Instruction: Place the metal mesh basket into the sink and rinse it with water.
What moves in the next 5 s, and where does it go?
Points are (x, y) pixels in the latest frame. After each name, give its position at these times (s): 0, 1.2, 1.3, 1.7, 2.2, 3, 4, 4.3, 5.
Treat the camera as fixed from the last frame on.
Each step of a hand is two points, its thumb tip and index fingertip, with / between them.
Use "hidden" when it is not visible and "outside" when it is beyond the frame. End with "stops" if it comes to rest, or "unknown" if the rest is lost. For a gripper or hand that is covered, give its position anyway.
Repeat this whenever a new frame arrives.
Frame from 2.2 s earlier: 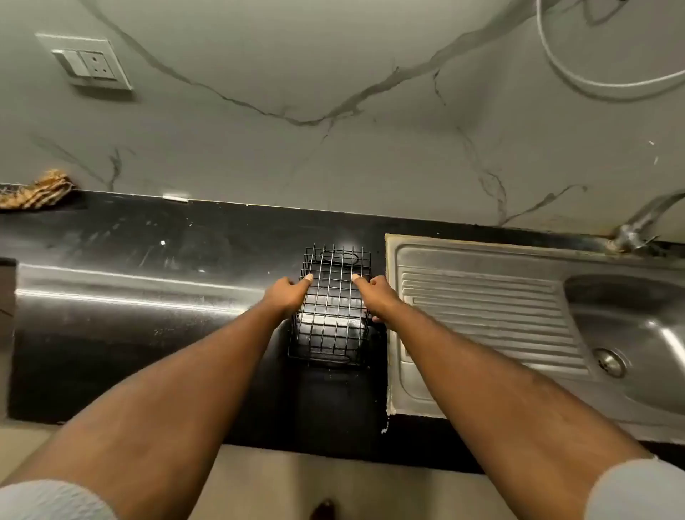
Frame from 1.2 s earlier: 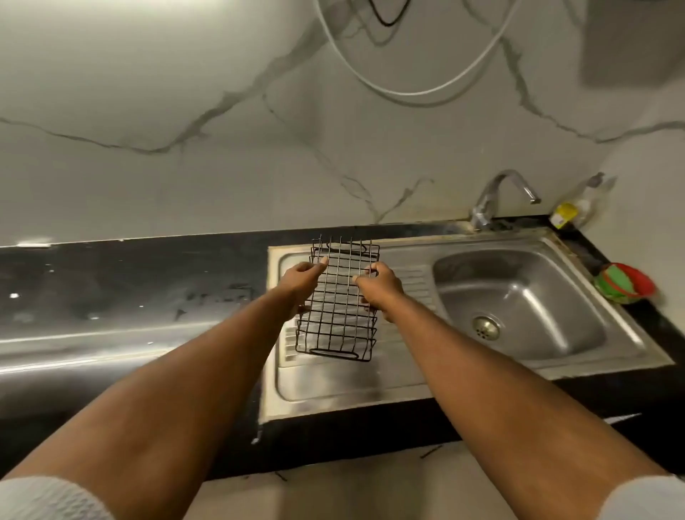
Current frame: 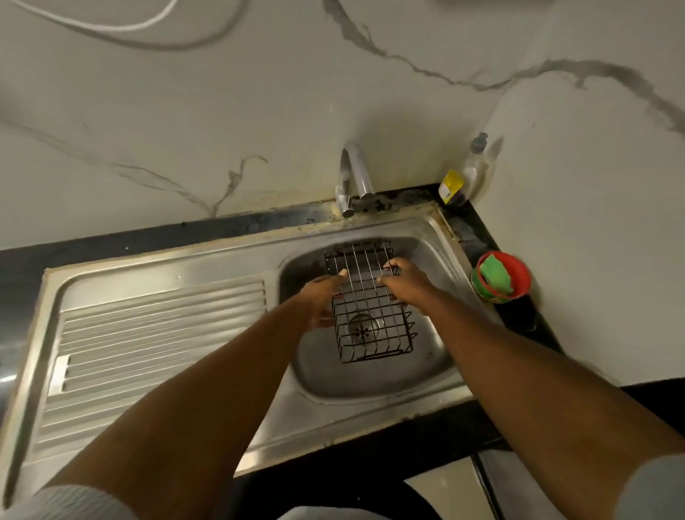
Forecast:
black wire mesh basket: (369, 301) (363, 313) (364, 314) (364, 314) (364, 314) (364, 314) (366, 302) (368, 295) (369, 278)
left hand: (348, 274)/(342, 284) (339, 286)/(329, 305) (334, 271)/(325, 289) (318, 227)/(319, 237) (299, 235)/(303, 243) (344, 302)/(331, 318) (317, 283)/(315, 308) (313, 258)/(300, 280) (329, 245)/(322, 263)
right hand: (379, 279)/(386, 263) (366, 294)/(378, 293) (366, 258)/(374, 267) (354, 199)/(343, 217) (323, 211)/(344, 204) (379, 301)/(389, 313) (371, 271)/(386, 285) (376, 263)/(382, 273) (372, 241)/(383, 253)

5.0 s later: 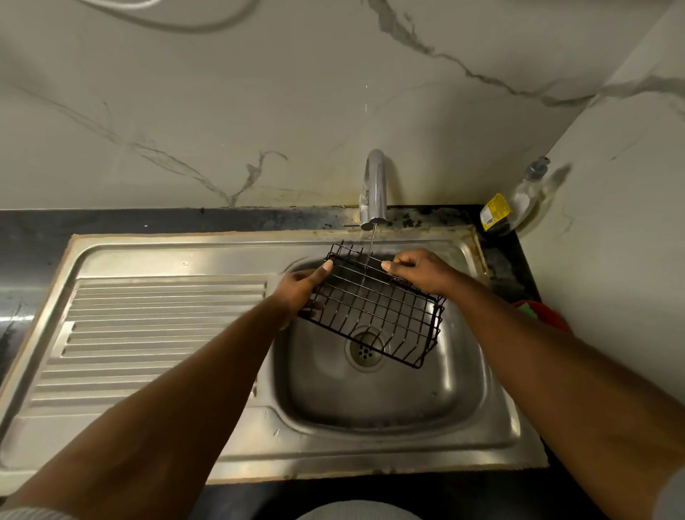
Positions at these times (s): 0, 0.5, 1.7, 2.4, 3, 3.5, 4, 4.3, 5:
black wire mesh basket: (372, 305) (353, 287) (356, 267) (364, 288) (380, 295) (386, 282) (323, 274) (328, 276) (377, 278)
left hand: (333, 262)/(327, 277) (321, 263)/(308, 270) (316, 237)/(300, 260) (307, 260)/(316, 291) (337, 283)/(340, 283) (352, 288)/(346, 257) (275, 268)/(283, 249) (287, 231)/(270, 266) (318, 263)/(334, 283)
right hand: (384, 264)/(396, 278) (360, 253)/(372, 259) (403, 225)/(397, 237) (412, 250)/(395, 260) (432, 275)/(417, 306) (431, 271)/(422, 297) (375, 256)/(374, 291) (386, 256)/(365, 295) (359, 287)/(362, 287)

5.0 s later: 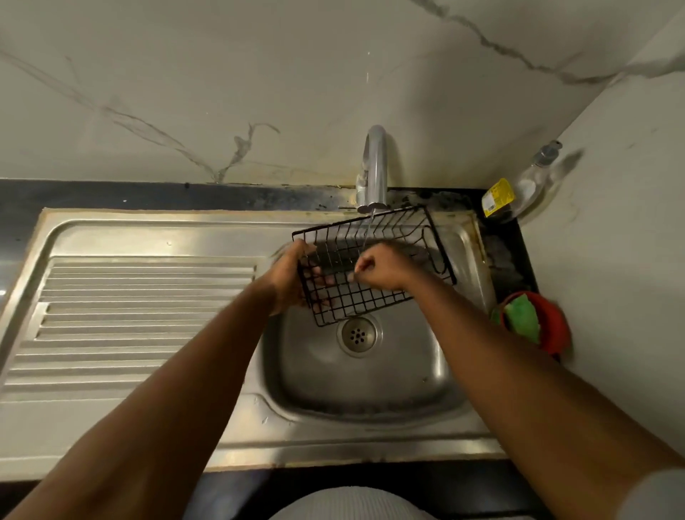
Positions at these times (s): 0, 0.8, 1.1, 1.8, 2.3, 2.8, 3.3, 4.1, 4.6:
black wire mesh basket: (372, 265) (367, 261) (373, 264) (352, 243) (356, 246) (357, 254) (368, 274) (365, 270) (365, 292)
left hand: (311, 248)/(328, 268) (308, 242)/(323, 261) (314, 246)/(328, 260) (289, 223)/(300, 221) (300, 224)/(305, 222) (302, 226)/(308, 228) (308, 241)/(322, 253) (307, 251)/(322, 260) (317, 255)/(324, 269)
right hand: (353, 273)/(356, 273) (372, 255)/(381, 244) (343, 264)/(348, 266) (371, 253)/(382, 258) (276, 300)/(286, 278) (374, 307)/(379, 273) (363, 245)/(357, 250) (394, 249)/(385, 250) (348, 257)/(361, 238)

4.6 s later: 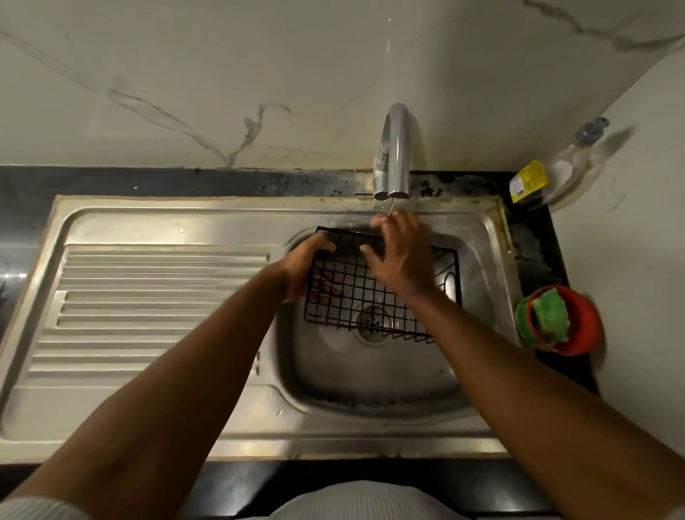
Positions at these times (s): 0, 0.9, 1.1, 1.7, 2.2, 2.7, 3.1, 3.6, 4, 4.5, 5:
black wire mesh basket: (382, 284) (347, 261) (347, 263) (346, 273) (333, 254) (326, 238) (349, 223) (398, 214) (392, 251) (365, 263) (371, 264)
left hand: (332, 245)/(339, 259) (332, 238)/(354, 245) (315, 240)/(344, 254) (323, 236)/(345, 250) (294, 233)/(327, 240) (289, 225)/(316, 234) (300, 221)/(329, 233) (288, 170)/(293, 180) (335, 186)/(338, 211) (300, 178)/(318, 205) (298, 186)/(330, 212)
right hand: (364, 247)/(378, 227) (357, 252)/(365, 248) (347, 280)/(352, 233) (348, 334)/(326, 302) (364, 264)/(359, 232) (378, 291)/(359, 308) (412, 235)/(412, 254) (494, 192)/(469, 208) (471, 204)/(469, 231) (396, 220)/(405, 226) (367, 235)/(371, 208)

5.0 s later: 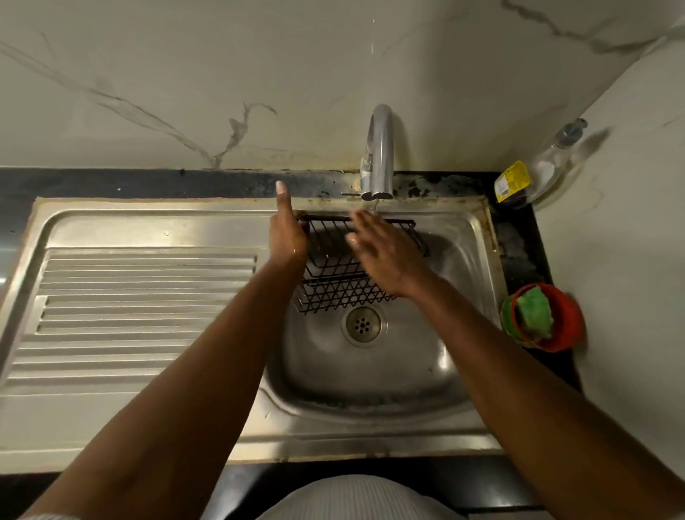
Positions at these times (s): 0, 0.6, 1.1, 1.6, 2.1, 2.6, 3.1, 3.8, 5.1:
black wire mesh basket: (359, 264) (363, 258) (362, 263) (373, 278) (357, 268) (345, 274) (345, 272) (340, 263) (348, 275)
left hand: (283, 187)/(316, 212) (306, 217)/(310, 230) (310, 226)/(311, 239) (299, 257)/(311, 272) (331, 215)/(329, 256) (319, 217)/(325, 254) (311, 213)/(322, 255) (278, 230)/(312, 246) (305, 232)/(313, 240)
right hand: (354, 235)/(358, 208) (318, 247)/(318, 228) (401, 209)/(409, 195) (411, 202)/(402, 237) (349, 182)/(364, 191) (366, 204)/(356, 198) (326, 218)/(347, 197) (372, 205)/(366, 234) (384, 236)/(399, 245)

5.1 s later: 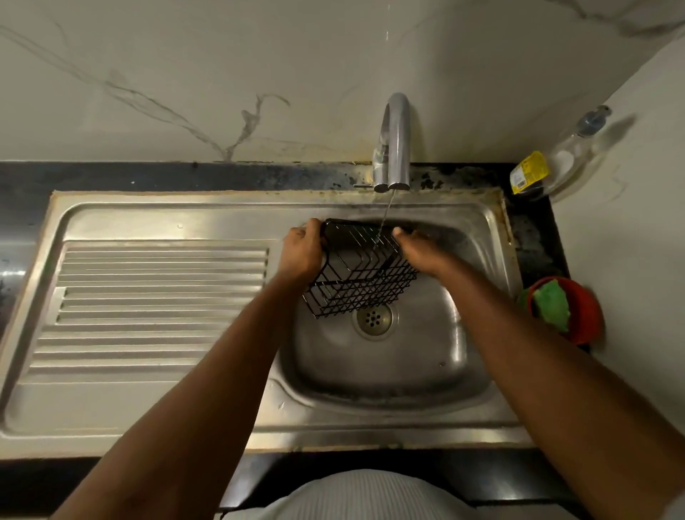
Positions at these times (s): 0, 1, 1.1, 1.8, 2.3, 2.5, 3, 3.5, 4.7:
black wire mesh basket: (360, 268) (355, 259) (354, 256) (368, 261) (357, 275) (356, 277) (363, 273) (365, 269) (372, 245)
left hand: (317, 225)/(325, 233) (290, 229)/(302, 240) (287, 234)/(300, 252) (312, 224)/(326, 232) (341, 209)/(348, 238) (343, 209)/(340, 250) (331, 213)/(347, 241) (295, 224)/(321, 242) (283, 240)/(324, 232)
right hand: (396, 229)/(411, 239) (399, 206)/(400, 227) (399, 202)/(399, 219) (375, 205)/(375, 194) (345, 239)/(343, 193) (374, 215)/(376, 198) (336, 220)/(341, 206) (360, 213)/(381, 184) (305, 219)/(341, 188)

